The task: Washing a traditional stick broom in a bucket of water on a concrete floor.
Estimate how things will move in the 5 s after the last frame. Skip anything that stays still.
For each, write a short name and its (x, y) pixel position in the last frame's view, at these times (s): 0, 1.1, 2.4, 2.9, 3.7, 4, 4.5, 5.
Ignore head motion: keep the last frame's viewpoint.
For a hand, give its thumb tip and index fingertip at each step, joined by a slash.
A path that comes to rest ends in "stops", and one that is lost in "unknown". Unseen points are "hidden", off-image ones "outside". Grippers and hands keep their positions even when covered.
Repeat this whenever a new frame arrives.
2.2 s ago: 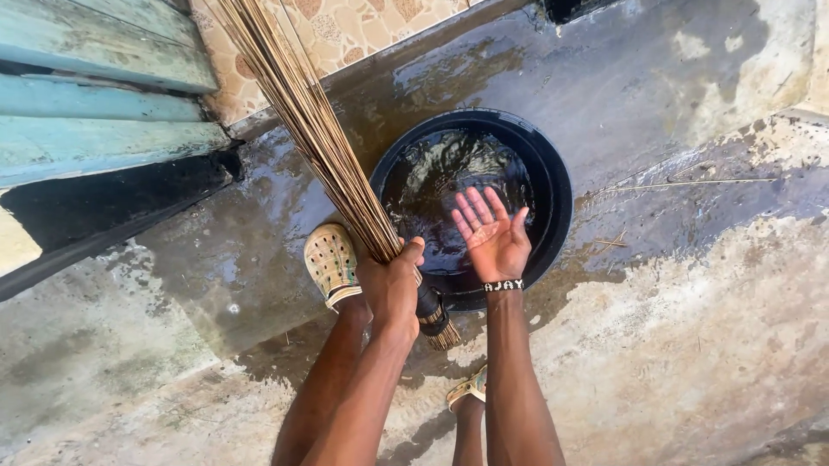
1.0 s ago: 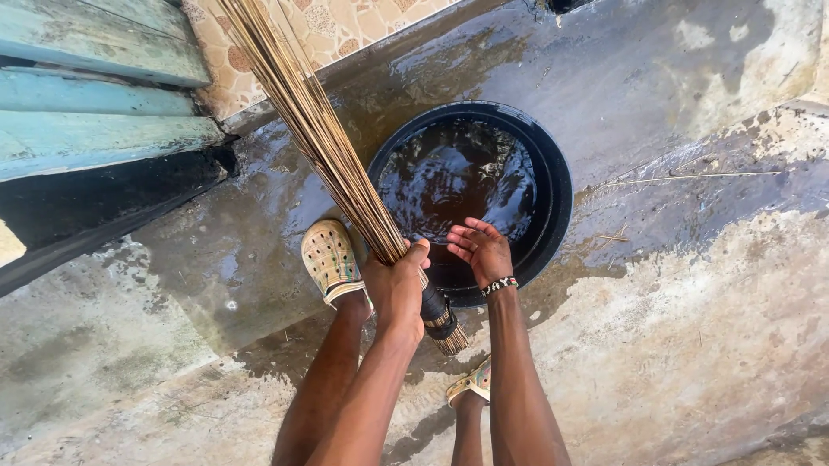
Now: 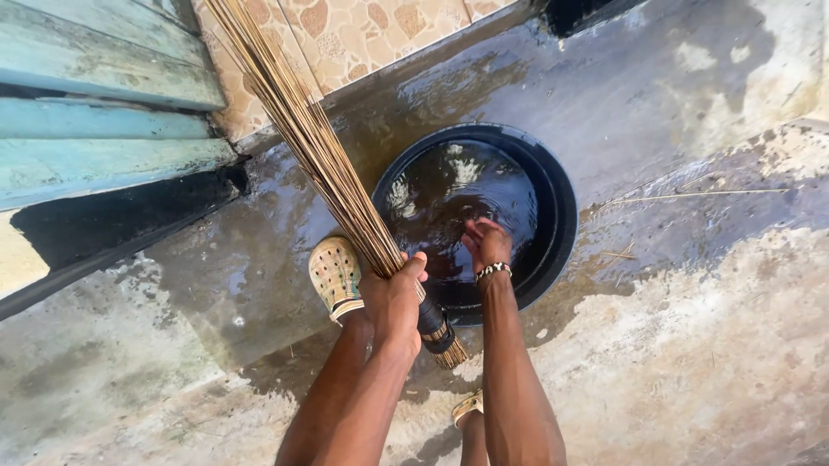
stick broom with black binding: (339, 181) (344, 162) (324, 151) (337, 160) (334, 162) (332, 175) (321, 173) (314, 159)
left hand: (422, 257)/(408, 257) (428, 248)/(415, 246) (423, 236)/(410, 237) (424, 238)/(414, 243) (425, 241)/(416, 248) (420, 245)/(411, 250) stops
right hand: (487, 223)/(483, 216) (513, 210)/(505, 235) (579, 25)/outside (497, 238)/(489, 233) (509, 136)/(502, 134) outside (522, 204)/(514, 204) (487, 47)/(472, 26)

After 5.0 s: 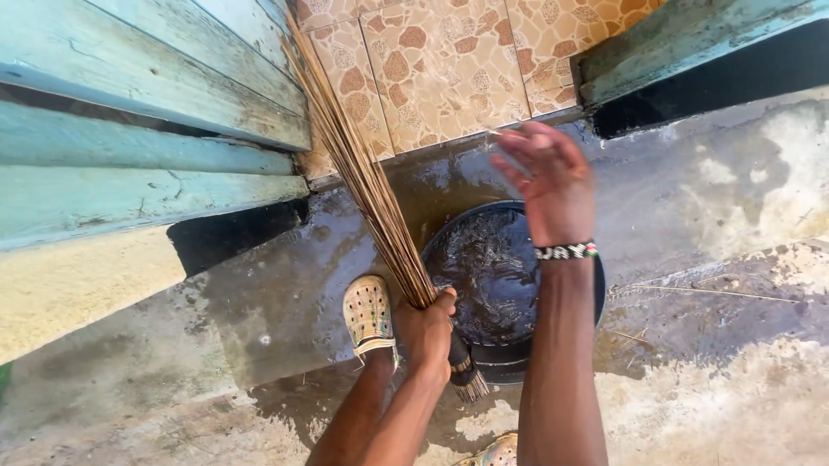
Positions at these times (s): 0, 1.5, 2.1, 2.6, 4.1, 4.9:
stick broom with black binding: (381, 210) (434, 68) outside outside outside outside
left hand: (452, 292)/(444, 294) (435, 224)/(419, 221) (422, 203)/(417, 210) (408, 205)/(410, 209) (370, 209)/(386, 215) (386, 209)/(405, 222)
right hand: (538, 149)/(526, 135) (442, 217)/(468, 218) (469, 58)/(501, 53) outside (350, 61)/(371, 33) outside

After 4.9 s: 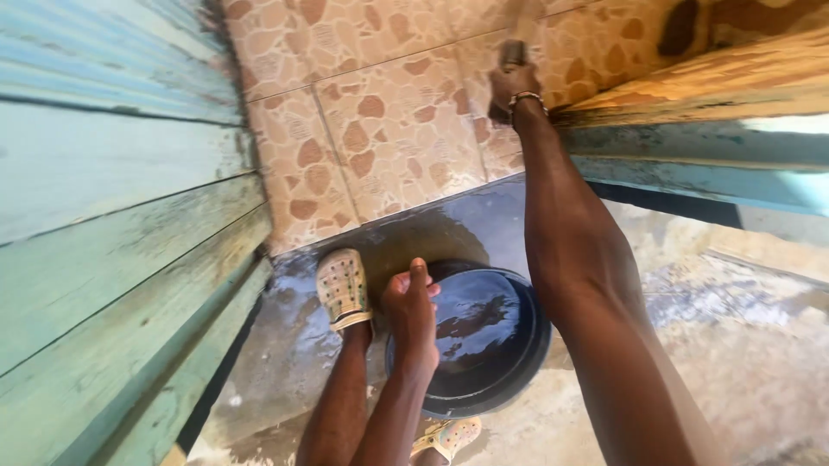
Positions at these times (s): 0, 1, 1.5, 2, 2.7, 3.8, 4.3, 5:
stick broom with black binding: (521, 28) (449, 218) (443, 211) (431, 257) (415, 257) (380, 242) (391, 237) (382, 231)
left hand: (419, 266)/(430, 278) (415, 307)/(413, 315) (410, 328)/(410, 340) (416, 311)/(418, 320) (461, 306)/(441, 299) (439, 304)/(421, 303) (443, 307)/(422, 300) (435, 299)/(422, 301)
right hand: (500, 69)/(525, 67) (432, 317)/(442, 321) (431, 289)/(448, 294) (444, 374)/(441, 358) (504, 319)/(495, 326) (495, 263)/(490, 257) (534, 184)/(509, 182) (518, 215)/(509, 206)

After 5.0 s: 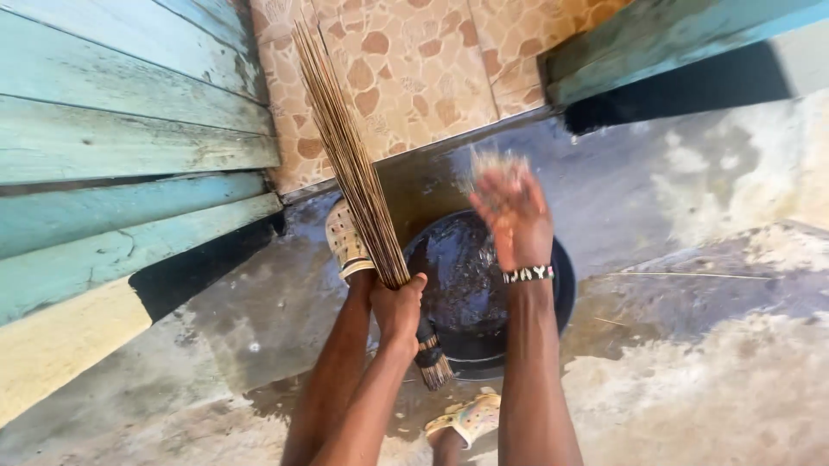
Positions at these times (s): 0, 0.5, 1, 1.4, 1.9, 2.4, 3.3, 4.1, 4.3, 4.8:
stick broom with black binding: (367, 205) (411, 248) (454, 280) (470, 319) (464, 329) (489, 339) (473, 347) (466, 317) (468, 286) (437, 294)
left hand: (421, 278)/(409, 278) (461, 300)/(459, 306) (435, 288)/(411, 268) (195, 311)/(173, 303) (153, 434)/(171, 445) outside (273, 405)/(234, 385) (389, 342)/(377, 329) (438, 322)/(431, 320) (465, 345)/(452, 352)
right hand: (516, 189)/(510, 175) (453, 357)/(472, 302) (460, 409)/(486, 396) (472, 430)/(490, 418) (464, 435)/(483, 421) (486, 447)/(502, 435) outside/(485, 451) (450, 426)/(465, 412) (443, 392)/(454, 378) (429, 408)/(454, 389)

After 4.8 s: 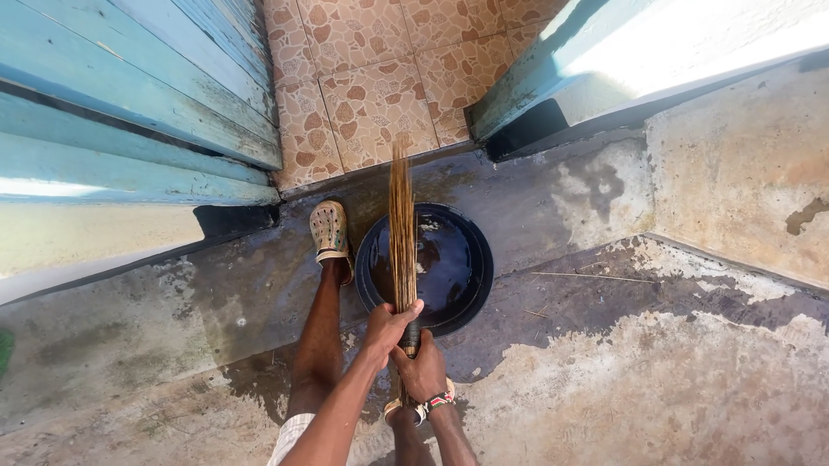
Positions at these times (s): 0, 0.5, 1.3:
stick broom with black binding: (404, 272) (394, 253) (373, 251)
left hand: (421, 305)/(413, 317) (405, 325)/(397, 313) (404, 318)/(395, 312)

